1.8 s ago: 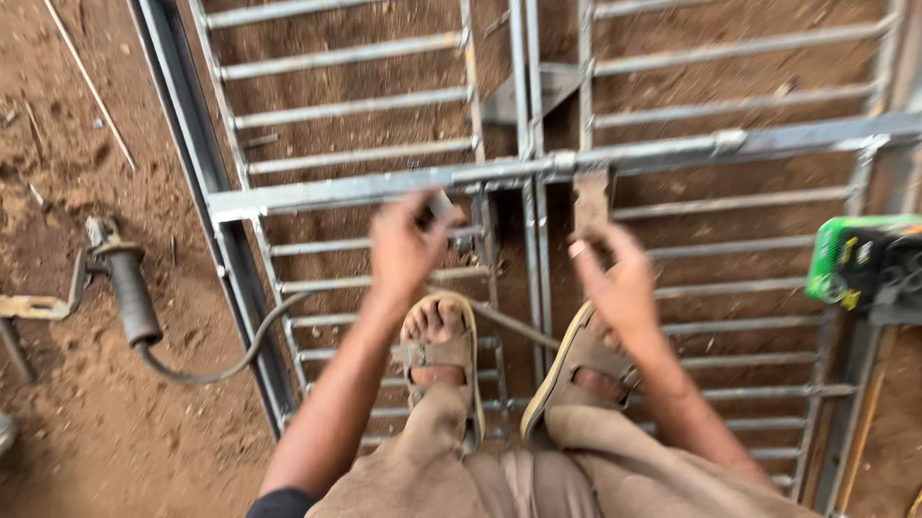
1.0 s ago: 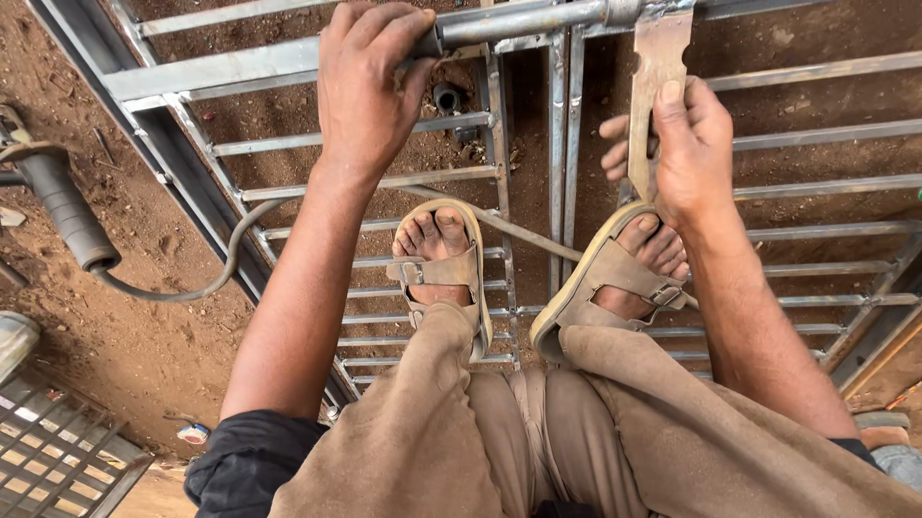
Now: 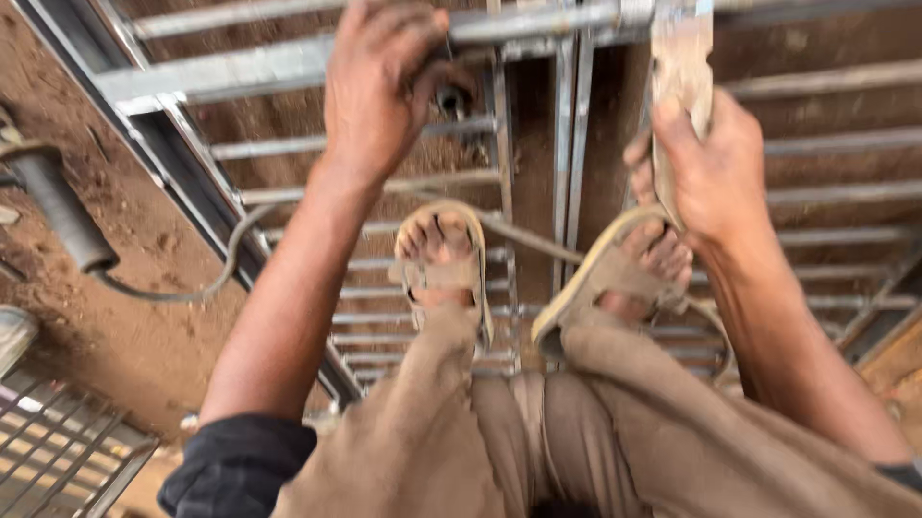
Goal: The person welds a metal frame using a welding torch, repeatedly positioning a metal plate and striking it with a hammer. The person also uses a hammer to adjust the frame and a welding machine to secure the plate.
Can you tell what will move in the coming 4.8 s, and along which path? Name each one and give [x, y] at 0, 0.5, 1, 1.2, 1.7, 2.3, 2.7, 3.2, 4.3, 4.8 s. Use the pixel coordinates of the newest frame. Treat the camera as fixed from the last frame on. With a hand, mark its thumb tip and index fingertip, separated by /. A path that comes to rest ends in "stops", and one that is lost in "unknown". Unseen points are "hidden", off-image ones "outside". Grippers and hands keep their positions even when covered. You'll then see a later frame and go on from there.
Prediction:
steel sliding bolt with slotted hasp plate: [683, 32] [704, 28] [808, 19] [809, 17] [681, 35] [679, 37] [682, 29] [684, 31] [689, 32] [758, 14]
small steel sleeve: [439, 36] [457, 40] [540, 26] [540, 26] [537, 26] [539, 25] [545, 25] [505, 30] [507, 27] hidden
left hand: [449, 65]/[445, 18] [464, 67]/[455, 18] [530, 61]/[535, 3] [534, 60]/[541, 5] [535, 59]/[539, 3] [492, 77]/outside [535, 45]/[534, 1] [491, 62]/[496, 7] [438, 68]/outside unknown
right hand: [659, 104]/[656, 115] [697, 91]/[670, 109] [821, 88]/[766, 116] [817, 86]/[764, 110] [659, 107]/[640, 121] [662, 104]/[647, 114] [680, 99]/[658, 109] [701, 95]/[668, 118] [705, 85]/[667, 106] [784, 61]/[731, 84]

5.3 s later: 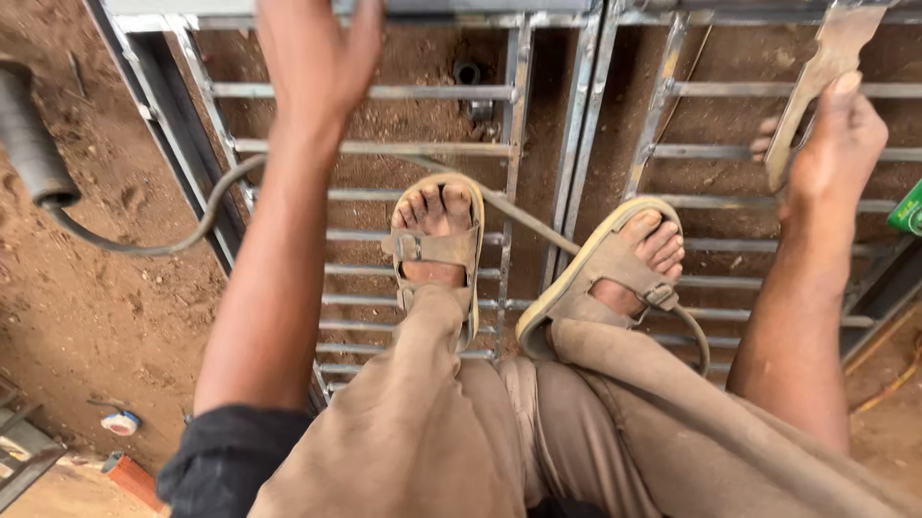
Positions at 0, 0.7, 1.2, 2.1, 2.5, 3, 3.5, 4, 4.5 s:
steel sliding bolt with slotted hasp plate: [850, 26] [834, 31] [818, 24] stops
left hand: outside [562, 222]/[561, 190] [513, 213]/[525, 178] [522, 181]/[501, 177] [523, 180]/[498, 178] [525, 181]/[501, 177] [524, 181]/[501, 177] [524, 181]/[503, 176] [504, 176]/[501, 169]
right hand: [844, 71]/[803, 105] [791, 132]/[794, 126] [879, 153]/[882, 154] [833, 134]/[827, 131] [834, 130]/[830, 128] [848, 132]/[842, 129] [849, 132]/[845, 131] [804, 131]/[800, 127] outside

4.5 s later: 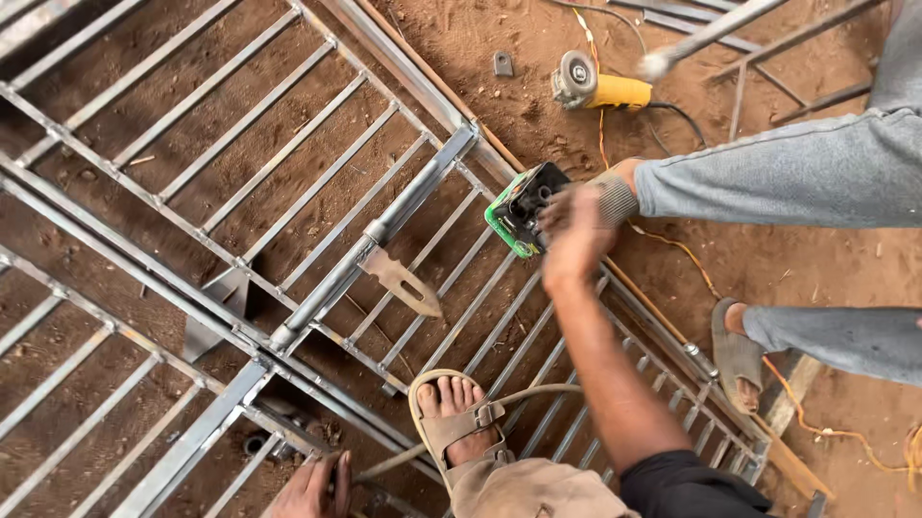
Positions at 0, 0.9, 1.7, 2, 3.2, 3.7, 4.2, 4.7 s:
steel-handled hammer: hidden outside outside [197, 495] [209, 467] outside outside [169, 476]
left hand: [347, 453]/[342, 450] outside outside outside [250, 496]/[229, 508] outside outside [249, 509]/outside
right hand: [592, 183]/[568, 193] outside/[376, 513] [307, 414]/[321, 413] [304, 413]/[324, 416] [335, 420]/[353, 420] stops

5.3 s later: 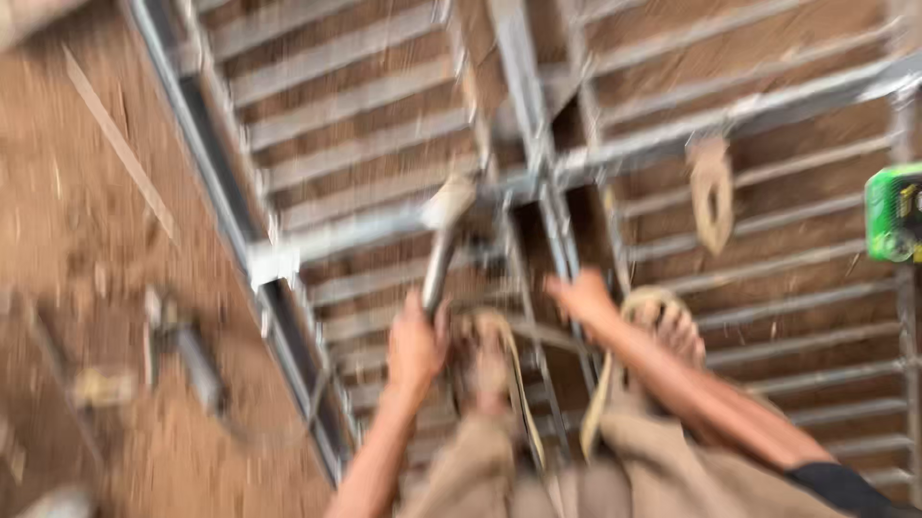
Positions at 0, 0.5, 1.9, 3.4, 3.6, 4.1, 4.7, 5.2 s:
steel sliding bolt with slotted hasp plate: [706, 148] [706, 148] [712, 145] [658, 155] [626, 162] [618, 153] [620, 159] [669, 150]
steel-handled hammer: [444, 242] [324, 259] [300, 257] stops
small steel sleeve: [490, 262] [490, 262] [496, 270] [496, 193] [480, 197] [479, 199] [490, 200] [519, 193]
left hand: [440, 300]/[422, 305] [367, 296]/[358, 302] [522, 285]/[497, 301] [479, 212]/[478, 186] [476, 215]/[478, 187] [480, 213]/[479, 188] [492, 212]/[493, 187] [525, 205]/[522, 181]
right hand: [539, 271]/[550, 284] [546, 279]/[560, 275] [733, 215]/[744, 205] [651, 227]/[673, 222] [616, 238]/[637, 231] [620, 230]/[634, 234] [630, 235]/[636, 233] [667, 236]/[682, 230]

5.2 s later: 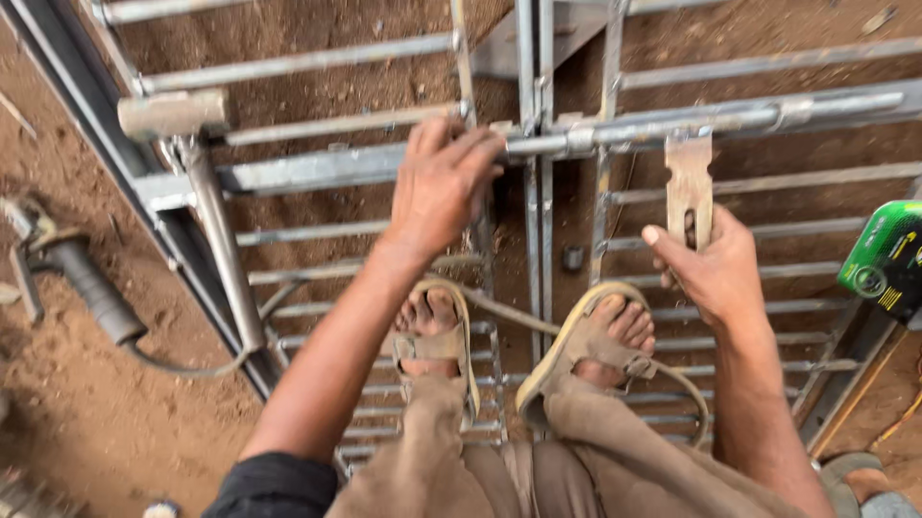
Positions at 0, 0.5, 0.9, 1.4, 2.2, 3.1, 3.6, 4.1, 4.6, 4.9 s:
steel sliding bolt with slotted hasp plate: [689, 145] [617, 152] stops
small steel sleeve: hidden hidden hidden hidden hidden [424, 200] [400, 159] [415, 156] stops
left hand: [502, 170]/[503, 140] [460, 176]/[441, 143] [488, 211]/[452, 210] [448, 191]/[424, 209] [467, 192]/[441, 189] [435, 201]/[433, 189] [394, 183]/[395, 152] [399, 176]/[393, 162] [404, 183]/[408, 156] [412, 180]/[412, 143]
right hand: [651, 229]/[667, 221] [583, 242]/[601, 220] [586, 229]/[598, 221] [584, 228]/[597, 226] [589, 218]/[596, 223] [587, 220]/[595, 227] [618, 210]/[597, 231] [616, 209]/[599, 227] [615, 208]/[598, 228] [625, 207]/[597, 231]

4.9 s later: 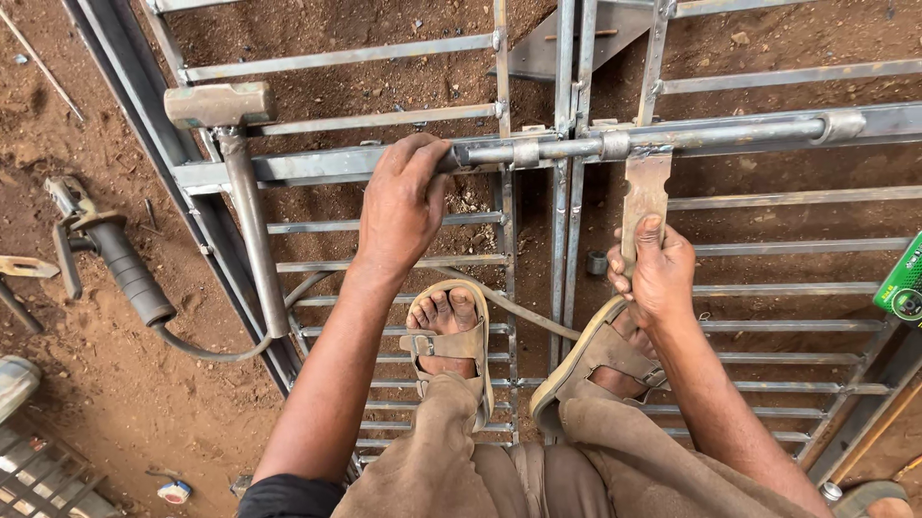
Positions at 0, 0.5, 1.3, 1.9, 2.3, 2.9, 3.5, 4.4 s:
small steel sleeve: [452, 155] [461, 156] [462, 155] [465, 150] [466, 153] [471, 153] stops
left hand: [442, 178]/[443, 141] [460, 179]/[461, 148] [466, 172]/[469, 143] [466, 172]/[470, 141] [468, 173]/[471, 143] [469, 171]/[474, 140] [473, 174]/[478, 140] [474, 172]/[485, 139]
right hand: [655, 215]/[623, 237] [645, 215]/[616, 238] [627, 219]/[616, 240] [597, 230]/[639, 215] [606, 254]/[657, 232] [602, 253]/[658, 230] [602, 249]/[654, 233] [607, 248]/[640, 237]

